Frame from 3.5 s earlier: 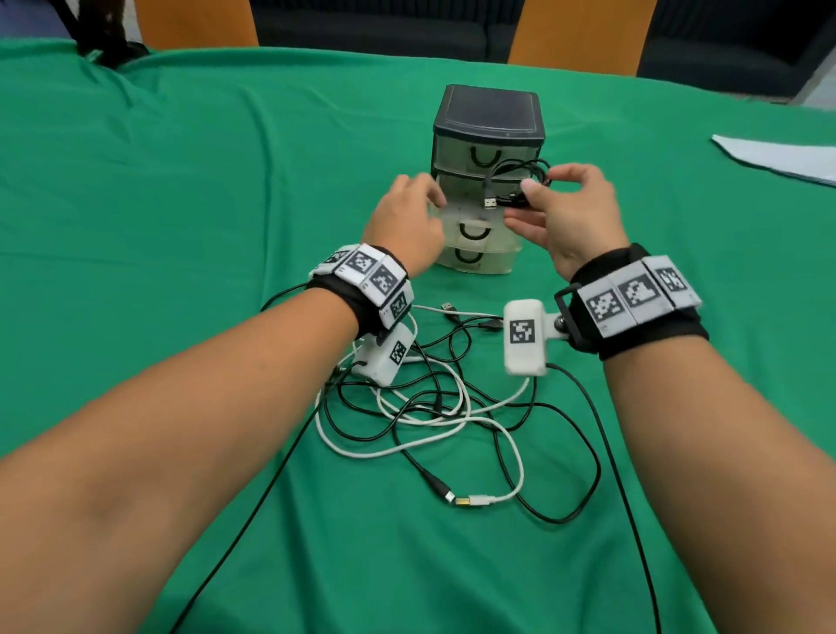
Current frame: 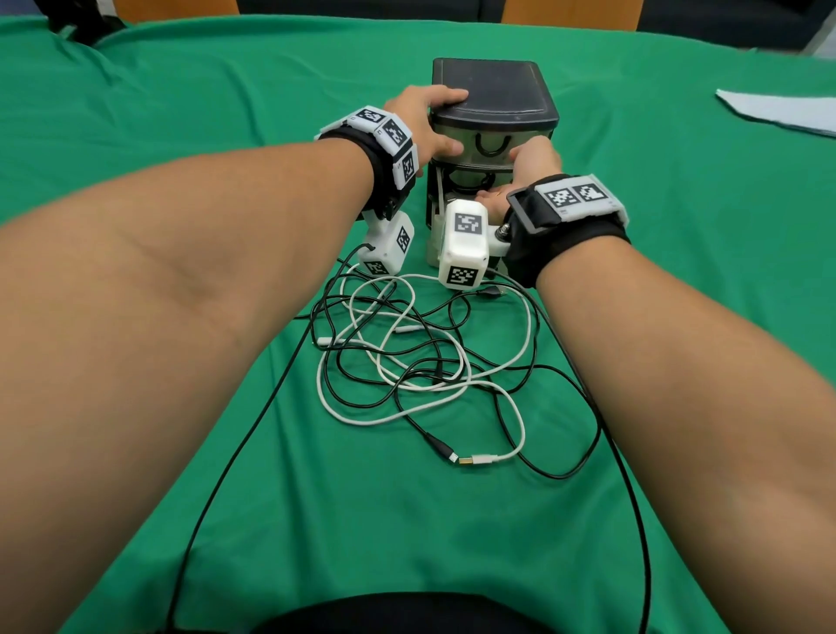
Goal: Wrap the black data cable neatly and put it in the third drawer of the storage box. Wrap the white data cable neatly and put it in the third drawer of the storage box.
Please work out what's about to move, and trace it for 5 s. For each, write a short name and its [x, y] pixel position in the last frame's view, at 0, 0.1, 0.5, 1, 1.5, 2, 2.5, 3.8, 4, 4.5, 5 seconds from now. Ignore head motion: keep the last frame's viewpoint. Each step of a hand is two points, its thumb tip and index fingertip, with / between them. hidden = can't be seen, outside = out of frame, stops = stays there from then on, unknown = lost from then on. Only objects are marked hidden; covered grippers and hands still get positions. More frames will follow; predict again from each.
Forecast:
thick white data cable: [425, 366] [425, 366] [425, 366] [425, 366] [427, 361] [436, 329] [442, 303] [441, 256] [440, 255] [440, 260] [463, 265]
thin white cable: [385, 386] [385, 386] [385, 386] [385, 386] [385, 386] [385, 386] [385, 386] [433, 344] [431, 344] [436, 344] [421, 335]
loose black cable: [457, 373] [457, 373] [457, 373] [457, 373] [457, 373] [457, 373] [457, 373] [460, 348] [459, 347] [458, 353] [456, 338]
left hand: [457, 152]/[461, 94] [458, 151]/[461, 94] [432, 129]/[433, 37] [450, 276]/[458, 275] [417, 308]/[382, 316] [421, 239]/[427, 255] [430, 255]/[422, 281] [418, 287]/[417, 298] [415, 287]/[416, 298] [419, 248]/[424, 258] [396, 283]/[386, 290]

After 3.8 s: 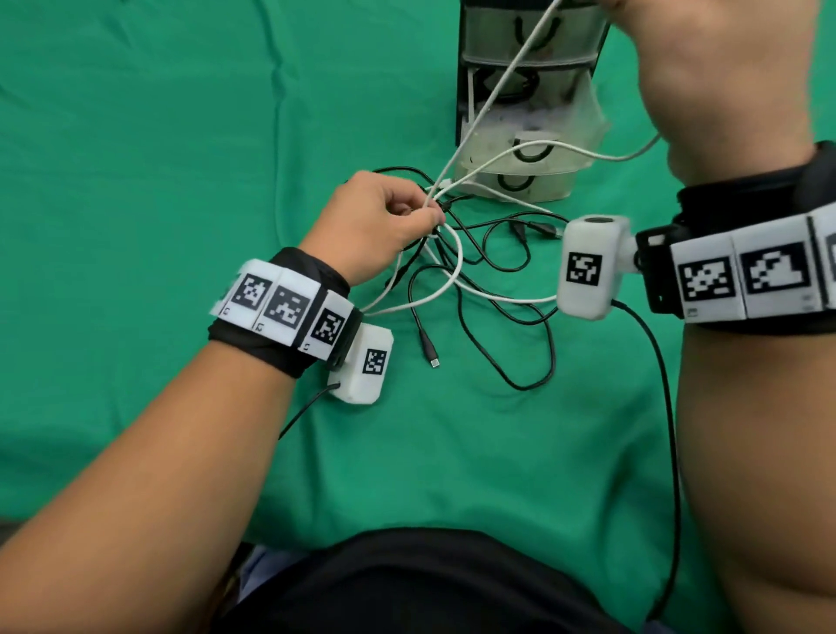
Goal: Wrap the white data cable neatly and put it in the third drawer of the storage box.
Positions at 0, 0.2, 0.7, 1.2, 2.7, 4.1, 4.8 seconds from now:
thick white data cable: [464, 163] [461, 159] [457, 155] [486, 161] [437, 166] [508, 38] [531, 51]
thin white cable: [451, 268] [449, 267] [451, 261] [439, 257] [465, 243] [505, 194] [519, 197]
loose black cable: [483, 275] [482, 274] [478, 275] [479, 263] [514, 264] [526, 220] [527, 216]
left hand: [440, 209]/[439, 222] [436, 208]/[438, 223] [440, 158]/[445, 169] [415, 203]/[405, 214] [368, 170]/[395, 153] [420, 169]/[431, 172] [424, 170]/[441, 151]

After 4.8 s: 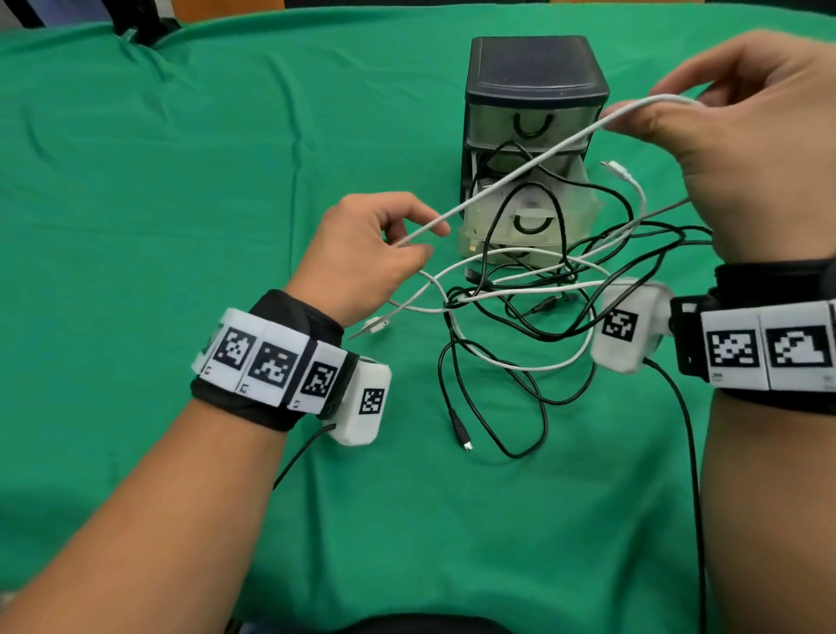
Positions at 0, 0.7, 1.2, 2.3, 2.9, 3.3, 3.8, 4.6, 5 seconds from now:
thick white data cable: [529, 166] [503, 95] [564, 98] [464, 230] [523, 154] [450, 78] [374, 173] [432, 131] [470, 85]
thin white cable: [522, 294] [493, 333] stops
loose black cable: [529, 307] [521, 365] stops
left hand: [432, 245]/[448, 230] [387, 192]/[410, 197] [498, 196]/[448, 270] [458, 121]/[447, 211] [519, 130]/[507, 233] [397, 58]/[373, 156] [364, 74]/[376, 129] [465, 124]/[466, 156] [430, 61]/[409, 143]
right hand: [602, 78]/[641, 85] [640, 142]/[683, 29] [475, 179]/[443, 157] [457, 241]/[439, 252] [483, 149]/[492, 154] [496, 143]/[494, 151] [414, 223]/[414, 257] [482, 177]/[464, 185] [523, 145]/[533, 159]

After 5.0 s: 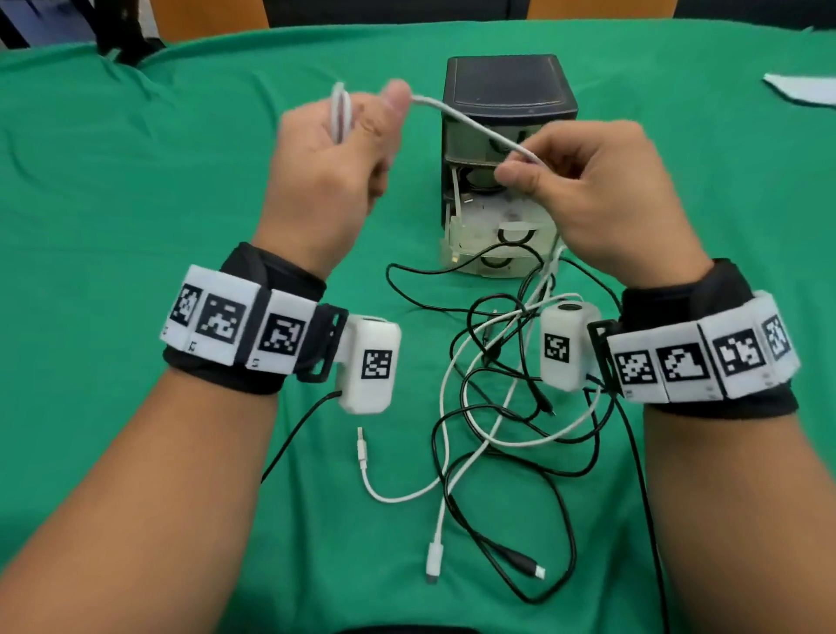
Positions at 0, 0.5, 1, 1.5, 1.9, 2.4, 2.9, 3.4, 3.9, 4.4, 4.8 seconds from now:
thick white data cable: [438, 110] [441, 85] [496, 136] [455, 164] [402, 144] [367, 144] [261, 130] [336, 137] [414, 126] [488, 154] [417, 234]
thin white cable: [470, 392] [485, 366] [496, 346] [488, 385] [471, 372] [471, 376] [514, 339] [496, 349] stops
loose black cable: [503, 425] [511, 392] [516, 359] [507, 411] [497, 398] [508, 386] stops
left hand: [397, 89]/[380, 166] [330, 64]/[343, 150] [425, 191]/[411, 256] [510, 254]/[488, 267] [439, 195]/[446, 243] [405, 178]/[432, 181] [293, 124]/[319, 126] [369, 136]/[410, 159] [387, 148]/[455, 219] [453, 252]/[471, 287] [454, 225]/[453, 293]
right hand: [492, 163]/[502, 177] [543, 134]/[538, 162] [581, 78]/[571, 102] [441, 173]/[455, 160] [435, 195]/[432, 143] [462, 273]/[474, 236] [570, 263]/[583, 254] [471, 263]/[453, 229] [535, 119]/[542, 62] [618, 164]/[614, 144] [492, 233]/[449, 212]

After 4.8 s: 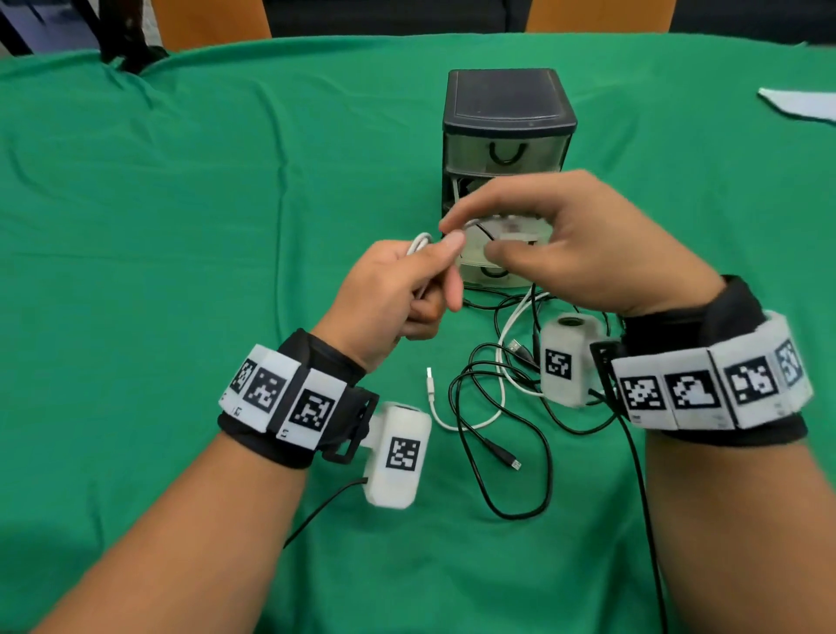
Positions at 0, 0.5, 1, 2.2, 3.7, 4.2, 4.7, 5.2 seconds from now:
thick white data cable: [421, 246] [435, 267] [424, 239] [437, 245] [333, 185] [411, 243] [420, 219] [434, 227]
left hand: [457, 237]/[456, 303] [487, 283]/[483, 327] [469, 260]/[448, 319] [437, 217]/[443, 273] [322, 98]/[326, 170] [454, 227]/[421, 308] [418, 166]/[416, 263] [417, 155]/[401, 248]
right hand: [494, 245]/[452, 223] [449, 255]/[428, 237] [433, 223]/[404, 202] [421, 246]/[442, 258] [394, 261]/[392, 284] [428, 298]/[435, 292] [397, 266]/[423, 164] [401, 200]/[422, 205]

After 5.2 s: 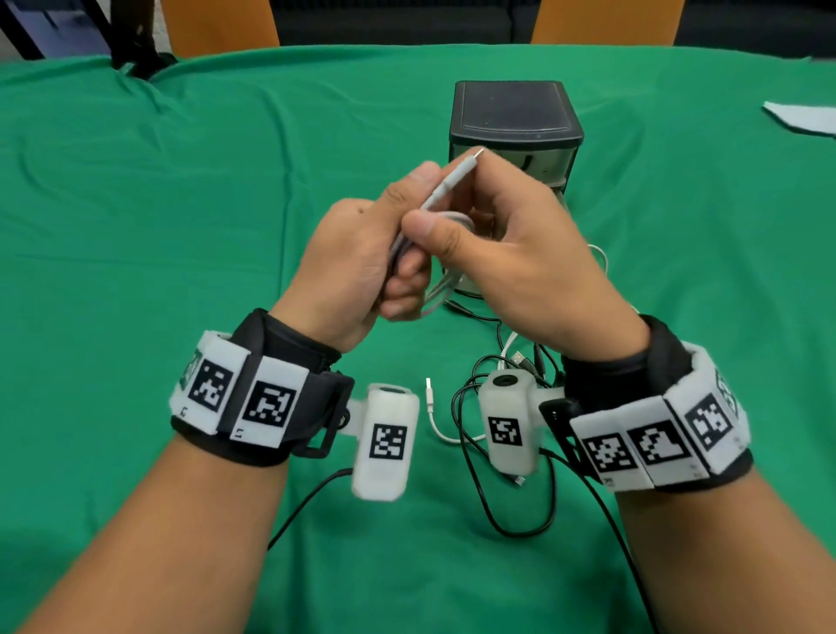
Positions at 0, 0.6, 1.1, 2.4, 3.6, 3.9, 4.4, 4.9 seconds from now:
thick white data cable: [440, 242] [453, 248] [450, 254] [448, 263] [507, 251] [501, 253] [477, 232] [492, 222]
left hand: [424, 169]/[407, 263] [410, 190]/[434, 228] [409, 186]/[452, 234] [403, 205]/[432, 231] [457, 249]/[483, 243] [449, 248]/[462, 256] [407, 214]/[426, 242] [450, 225]/[450, 249]
right hand: [407, 215]/[428, 219] [446, 197]/[500, 161] [459, 203]/[443, 189] [458, 266]/[428, 213] [526, 146]/[503, 180] [506, 157]/[500, 190] [495, 174]/[513, 181] [487, 193]/[502, 158]

